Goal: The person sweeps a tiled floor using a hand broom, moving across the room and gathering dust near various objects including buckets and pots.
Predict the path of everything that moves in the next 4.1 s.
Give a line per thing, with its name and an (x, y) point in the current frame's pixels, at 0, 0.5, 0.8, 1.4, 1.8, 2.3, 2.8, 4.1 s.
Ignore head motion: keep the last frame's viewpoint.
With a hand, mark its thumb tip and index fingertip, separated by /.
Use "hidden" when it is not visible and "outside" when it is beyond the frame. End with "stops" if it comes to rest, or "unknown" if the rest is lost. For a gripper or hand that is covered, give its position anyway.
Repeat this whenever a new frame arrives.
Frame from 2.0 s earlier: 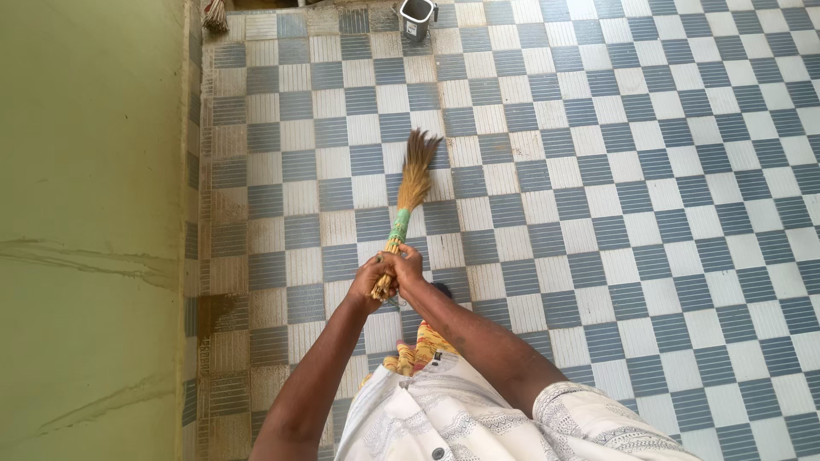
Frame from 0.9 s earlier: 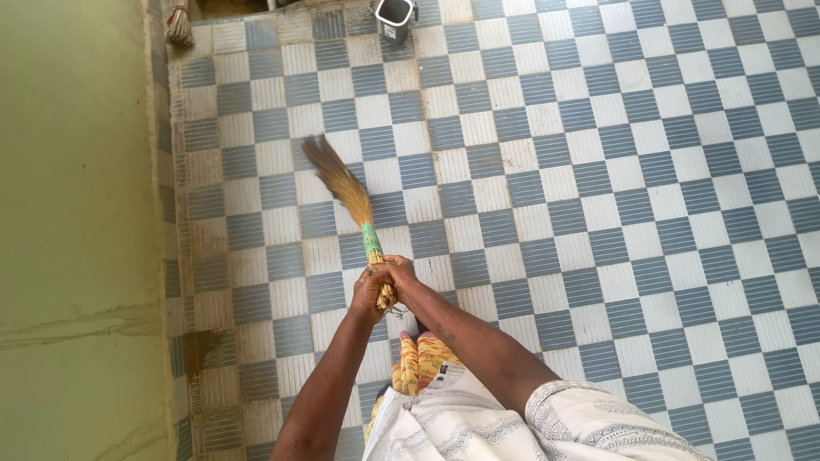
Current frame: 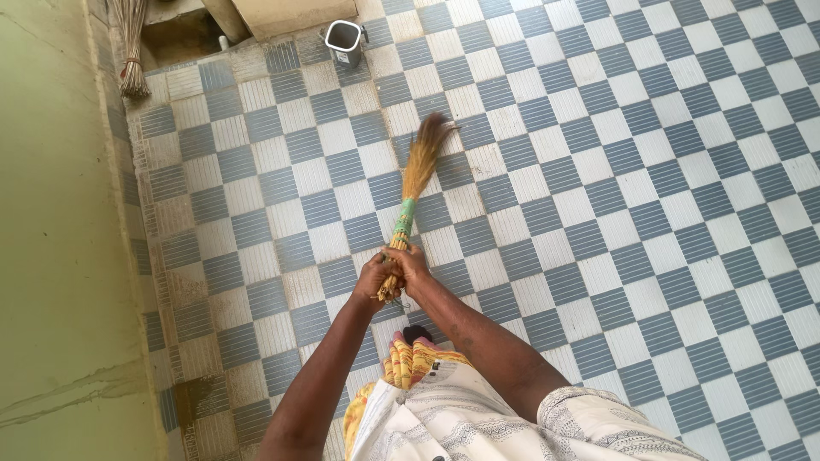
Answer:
grass hand broom with green band: (409, 205) (316, 214) (329, 197) (365, 162) (285, 153) (267, 163) (326, 138) (385, 72)
left hand: (398, 271)/(398, 255) (343, 261)/(337, 250) (350, 239)/(347, 231) (352, 215)/(354, 204) (291, 216)/(290, 203) (288, 203)/(284, 195) (318, 187)/(323, 177) (386, 119)/(385, 113)
right hand: (385, 250)/(395, 248) (323, 253)/(325, 249) (335, 229)/(338, 233) (349, 198)/(356, 200) (282, 205)/(300, 200) (281, 196)/(292, 194) (318, 172)/(325, 173) (382, 110)/(389, 116)

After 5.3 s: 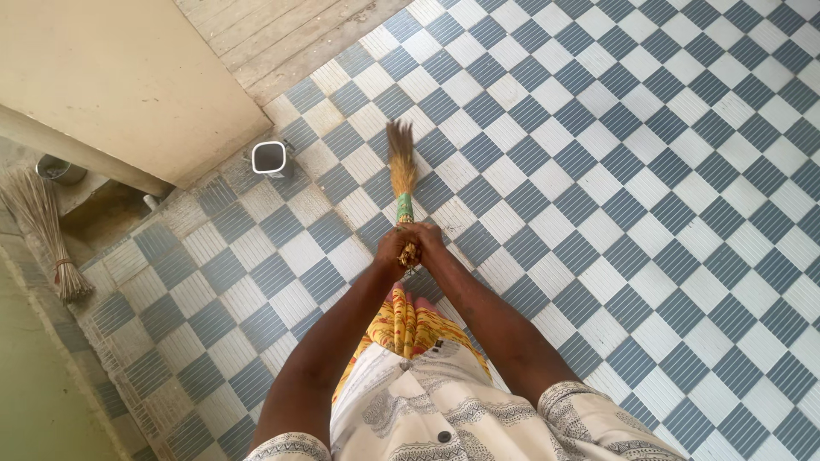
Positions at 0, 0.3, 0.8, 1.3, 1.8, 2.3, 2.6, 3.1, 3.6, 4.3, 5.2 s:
grass hand broom with green band: (404, 195) (389, 180) (353, 182) (354, 130) (286, 126) (312, 115) (319, 107) (271, 111) (310, 81) (302, 40) (321, 10)
left hand: (413, 238)/(412, 231) (401, 231)/(397, 222) (376, 213)/(375, 211) (358, 178)/(361, 165) (310, 161)/(306, 155) (322, 157)/(325, 149) (311, 154)/(318, 143) (290, 144)/(288, 140) (321, 114)/(324, 111) (319, 76)/(316, 73) (310, 45)/(318, 49)
right hand: (402, 223)/(403, 226) (389, 217)/(390, 217) (365, 202)/(363, 206) (353, 166)/(355, 169) (300, 160)/(314, 164) (317, 147)/(321, 155) (310, 143)/(318, 150) (286, 143)/(297, 148) (318, 112)/(322, 119) (311, 80)/(321, 87) (313, 43)/(320, 53)

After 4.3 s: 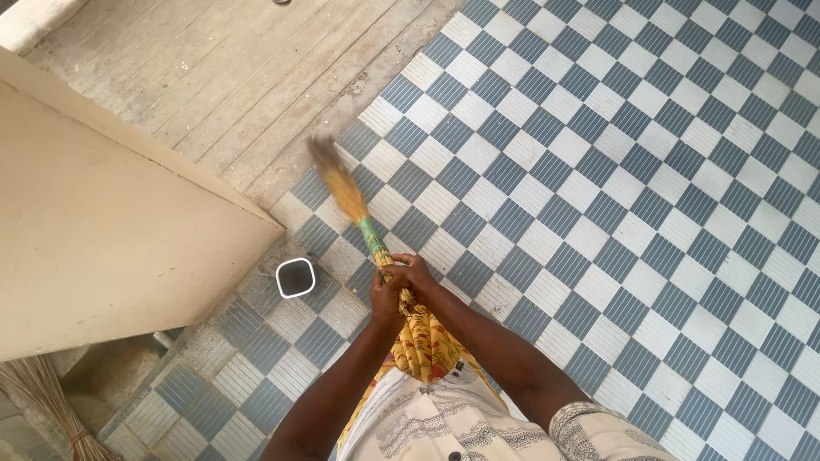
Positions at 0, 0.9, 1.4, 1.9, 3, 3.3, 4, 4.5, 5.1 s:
grass hand broom with green band: (366, 223) (381, 183) (302, 205) (315, 194) (427, 283) (452, 360) (437, 406) (421, 328) (430, 382)
left hand: (403, 274)/(391, 260) (382, 236)/(386, 230) (332, 240)/(328, 232) (332, 234)/(338, 227) (395, 352)/(399, 323) (397, 396)/(408, 390) (397, 410)/(400, 410) (384, 368)/(389, 361) (385, 378)/(387, 379)
right hand: (385, 267)/(388, 260) (377, 221)/(381, 222) (325, 234)/(334, 232) (332, 227)/(341, 221) (394, 310)/(402, 318) (411, 355)/(416, 359) (409, 376)/(397, 368) (396, 332)/(391, 331) (414, 355)/(408, 340)

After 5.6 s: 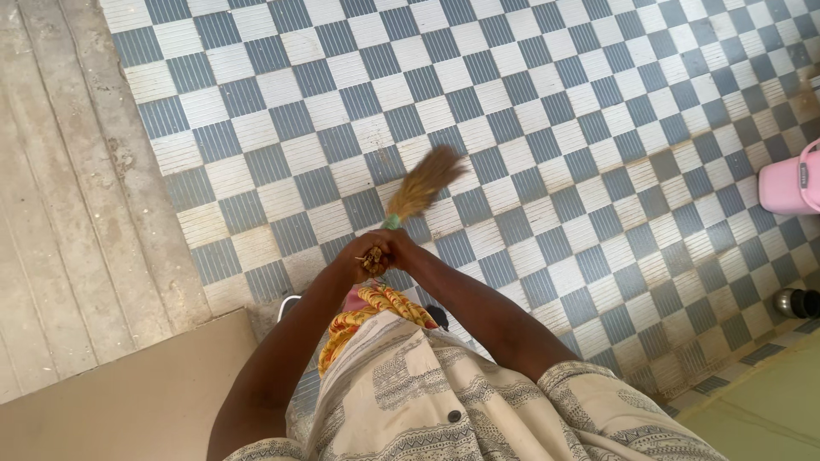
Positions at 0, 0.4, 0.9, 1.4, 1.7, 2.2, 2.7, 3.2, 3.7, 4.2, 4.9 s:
grass hand broom with green band: (400, 214) (368, 182) (470, 187) (497, 204) (498, 184) (525, 153) (601, 197) (586, 175) (615, 166) (635, 207) (600, 156)
left hand: (383, 247)/(386, 247) (381, 235)/(370, 218) (453, 239)/(451, 222) (482, 231)/(478, 232) (482, 217)/(479, 217) (524, 215)/(509, 194) (578, 213)/(574, 215) (579, 210)/(576, 211) (604, 216)/(591, 206) (621, 222)/(618, 226) (606, 202)/(589, 196)
right hand: (369, 232)/(369, 240) (362, 208)/(361, 214) (448, 213)/(448, 217) (473, 213)/(465, 220) (467, 202)/(463, 209) (506, 187)/(504, 187) (572, 199)/(559, 196) (555, 196)/(550, 191) (586, 189)/(583, 193) (605, 208)/(594, 209) (586, 179)/(575, 180)

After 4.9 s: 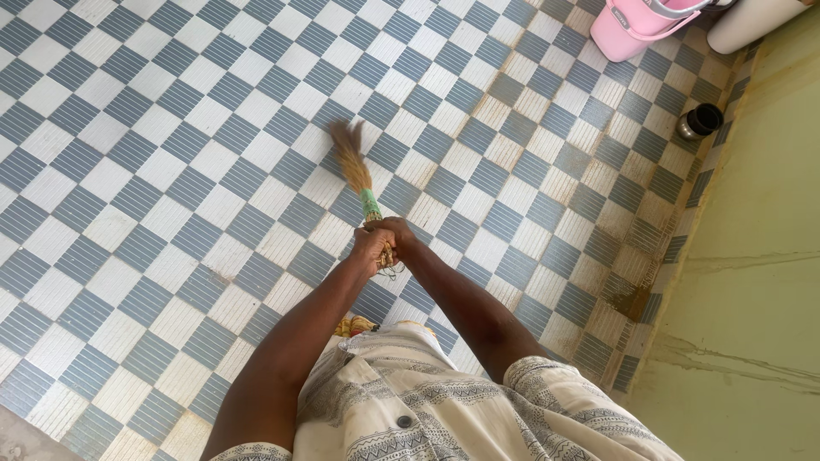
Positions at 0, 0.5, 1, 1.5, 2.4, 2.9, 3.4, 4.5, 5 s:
grass hand broom with green band: (368, 196) (422, 174) (481, 188) (467, 172) (378, 99) (412, 86) (462, 108) (399, 54) (477, 60)
left hand: (394, 242)/(387, 236) (417, 239)/(397, 218) (459, 232)/(454, 215) (447, 197)/(447, 199) (395, 131)/(395, 133) (427, 137)/(408, 130) (454, 136)/(452, 137) (426, 101)/(410, 98) (460, 95)/(458, 94)
right hand: (374, 222)/(372, 223) (405, 212)/(402, 211) (453, 206)/(451, 211) (443, 182)/(434, 186) (378, 132)/(380, 138) (412, 134)/(410, 132) (441, 131)/(443, 126) (407, 95)/(413, 88) (455, 90)/(460, 103)

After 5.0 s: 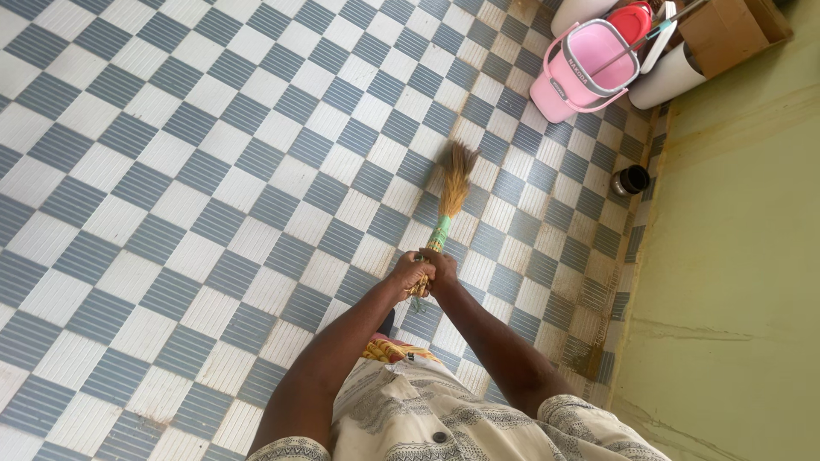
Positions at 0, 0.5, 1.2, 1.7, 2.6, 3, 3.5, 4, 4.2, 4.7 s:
grass hand broom with green band: (445, 220) (433, 197) (384, 162) (416, 147) (465, 160) (435, 133) (400, 104) (438, 81) (470, 95) (449, 93)
left hand: (433, 274)/(427, 259) (431, 245)/(429, 241) (417, 211)/(400, 208) (442, 210)/(419, 198) (465, 198)/(457, 190) (442, 168)/(436, 166) (429, 145)/(413, 145) (462, 141)/(440, 132) (469, 142)/(456, 134) (455, 129)/(452, 129)
right hand: (423, 250)/(427, 253) (420, 233)/(410, 230) (391, 216)/(386, 208) (421, 195)/(416, 195) (448, 208)/(445, 180) (424, 156)/(421, 165) (404, 137)/(404, 143) (438, 143)/(434, 129) (451, 151)/(453, 125) (435, 131)/(428, 122)

